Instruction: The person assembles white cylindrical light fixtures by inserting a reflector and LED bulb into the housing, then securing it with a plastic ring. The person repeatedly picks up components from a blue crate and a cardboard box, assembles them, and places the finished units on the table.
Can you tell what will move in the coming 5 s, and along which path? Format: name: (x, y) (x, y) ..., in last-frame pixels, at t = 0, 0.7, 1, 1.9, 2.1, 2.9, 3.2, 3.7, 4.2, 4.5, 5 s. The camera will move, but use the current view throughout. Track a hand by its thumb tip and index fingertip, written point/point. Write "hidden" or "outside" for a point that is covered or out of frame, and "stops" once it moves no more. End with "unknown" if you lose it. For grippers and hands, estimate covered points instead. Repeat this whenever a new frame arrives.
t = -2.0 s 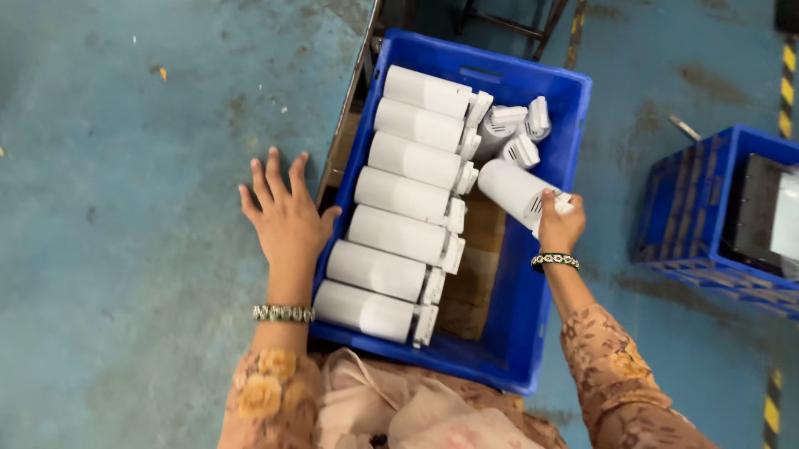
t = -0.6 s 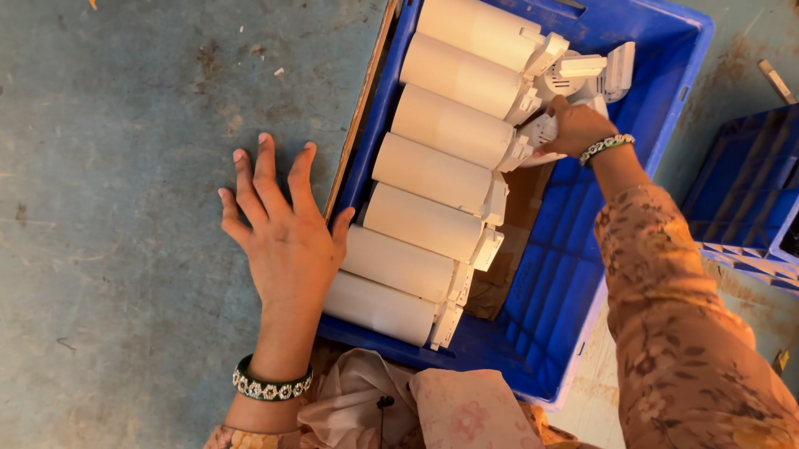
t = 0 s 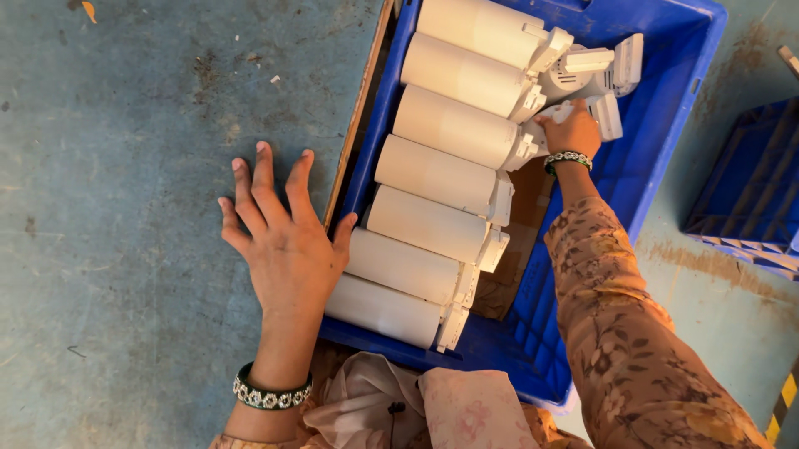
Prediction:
white cylindrical light fixture: (577, 122) (590, 144) (590, 140) (576, 120) (574, 111) (599, 113) (607, 124) (570, 191) stops
left hand: (349, 219)/(300, 157) (358, 222)/(315, 158) (362, 220)/(320, 152) (357, 209)/(309, 145) (358, 210)/(311, 145) (366, 210)/(316, 151) (367, 221)/(318, 156) (277, 323)/(262, 249) outside outside outside
right hand: (535, 119)/(570, 110) (542, 106)/(568, 108) (544, 134)/(579, 129) (588, 117)/(594, 90) (578, 105)/(588, 79) (545, 102)/(572, 99) (566, 111)/(595, 110) outside outside outside outside

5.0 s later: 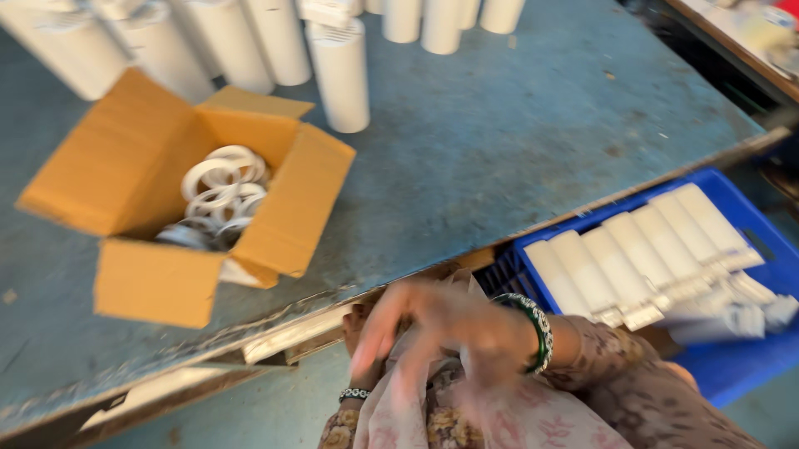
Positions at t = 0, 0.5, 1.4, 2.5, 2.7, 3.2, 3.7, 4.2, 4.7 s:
white cylindrical light fixture: (340, 75) (340, 75) (333, 58) (486, 184) (498, 177) (498, 188) (495, 193) (495, 212) (487, 213)
left hand: (386, 320)/(369, 306) (284, 327)/(270, 322) (360, 51)/(294, 30) (458, 243)/(480, 252) (446, 224)/(442, 207) (507, 131)/(492, 123) (487, 147)/(494, 136) (509, 165)/(493, 153) (475, 171)/(485, 156)
right hand: (448, 405)/(415, 374) (444, 263)/(447, 261) (443, 225)/(454, 229) (489, 230)/(514, 175) (497, 211)/(520, 160) (522, 194)/(514, 178) (510, 213)/(527, 189) (502, 243)/(513, 228) (497, 238)/(517, 225)

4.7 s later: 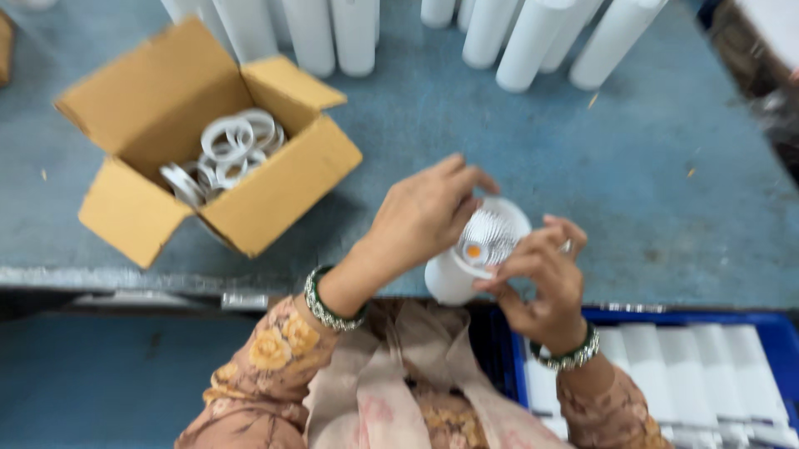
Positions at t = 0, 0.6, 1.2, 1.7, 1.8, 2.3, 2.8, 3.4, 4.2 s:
white cylindrical light fixture: (476, 252) (490, 269) (490, 262) (488, 233) (480, 215) (453, 209) (474, 227) (457, 231) (498, 245)
left hand: (475, 204)/(491, 192) (470, 244)/(493, 251) (466, 287)/(460, 266) (452, 266)/(450, 260) (448, 253)/(443, 242) (442, 254)/(440, 238) (475, 266)/(470, 251) (448, 266)/(448, 254) (463, 268)/(464, 264)
right hand: (475, 282)/(499, 276) (483, 324)/(509, 318) (495, 320)/(508, 291) (506, 209)/(508, 203) (478, 202)/(484, 193) (448, 215)/(461, 173) (462, 277)/(475, 178) (427, 281)/(446, 219) (519, 267)/(521, 219)

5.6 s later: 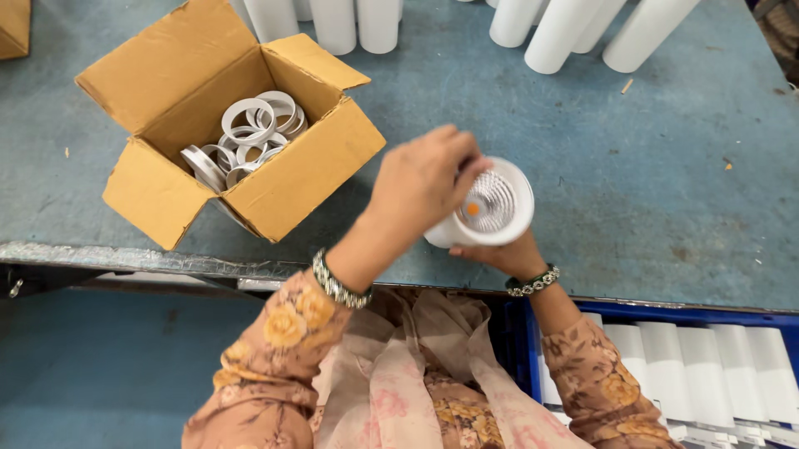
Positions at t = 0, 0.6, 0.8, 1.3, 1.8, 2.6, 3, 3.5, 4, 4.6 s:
white cylindrical light fixture: (483, 205) (471, 192) (465, 201) (463, 196) (474, 195) (469, 197) (460, 203) (458, 199) (444, 182) (440, 171)
left hand: (487, 167)/(467, 166) (496, 148)/(482, 140) (480, 153)/(477, 148) (454, 166)/(468, 148) (475, 164)/(492, 153) (469, 175)/(463, 156) (474, 168)/(460, 160) (446, 168)/(451, 154) (450, 143)/(426, 139) (452, 134)/(435, 129)
right hand: (457, 256)/(487, 179) (470, 222)/(483, 208) (463, 229)/(485, 220) (458, 234)/(490, 211) (465, 234)/(502, 216) (462, 241)/(487, 224) (459, 243)/(474, 240) (456, 236)/(477, 230) (447, 220)/(450, 209) (432, 213)/(446, 197)

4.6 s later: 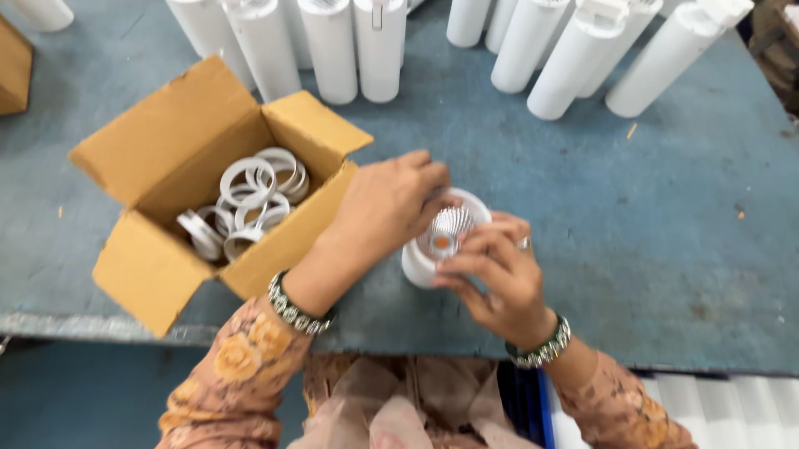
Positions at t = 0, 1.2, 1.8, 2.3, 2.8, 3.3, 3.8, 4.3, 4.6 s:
white cylindrical light fixture: (443, 237) (430, 222) (454, 264) (456, 268) (435, 267) (402, 265) (404, 262) (405, 259) (413, 257)
left hand: (456, 197)/(437, 191) (455, 183)/(445, 177) (477, 234)/(461, 220) (448, 250)/(469, 213) (428, 223)/(433, 211) (415, 216)/(389, 207) (388, 231)/(395, 218) (394, 234)/(402, 213) (414, 233)/(409, 208)
right hand: (435, 282)/(449, 268) (444, 270)/(445, 261) (445, 307)/(455, 301) (437, 303)/(482, 281) (427, 303)/(460, 291) (405, 295)/(412, 291) (396, 298)/(428, 273) (396, 293)/(426, 280) (411, 290)/(434, 264)

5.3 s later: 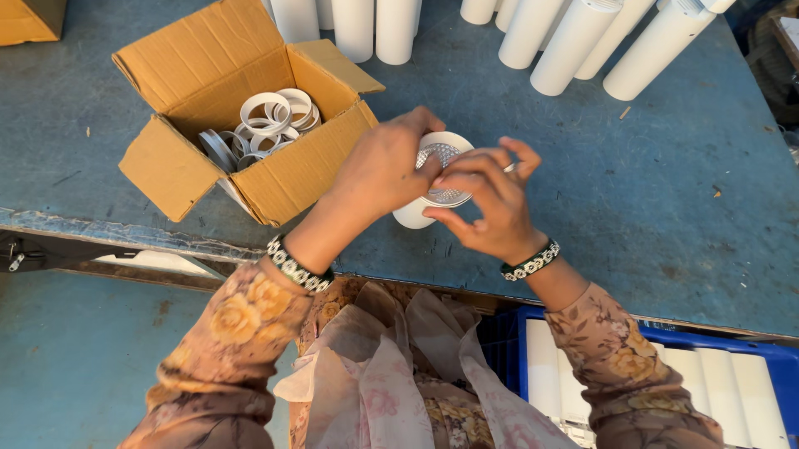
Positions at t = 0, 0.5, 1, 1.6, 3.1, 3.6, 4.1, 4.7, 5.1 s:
white cylindrical light fixture: (433, 180) (448, 196) (438, 188) (429, 193) (433, 197) (453, 214) (494, 217) (460, 195) (457, 194)
left hand: (438, 157)/(433, 132) (430, 169)/(431, 149) (428, 155)/(432, 142) (434, 151)/(421, 148) (413, 175)/(431, 150) (466, 244)/(482, 184) (442, 236)/(445, 220) (429, 200)/(431, 202) (422, 202)/(426, 204)
right hand: (426, 209)/(447, 185) (443, 226)/(480, 201) (435, 219)/(464, 191) (418, 229)/(443, 208) (420, 246)/(466, 191) (436, 250)/(461, 183) (458, 249)/(479, 187) (439, 227)/(459, 177) (439, 224)/(457, 176)

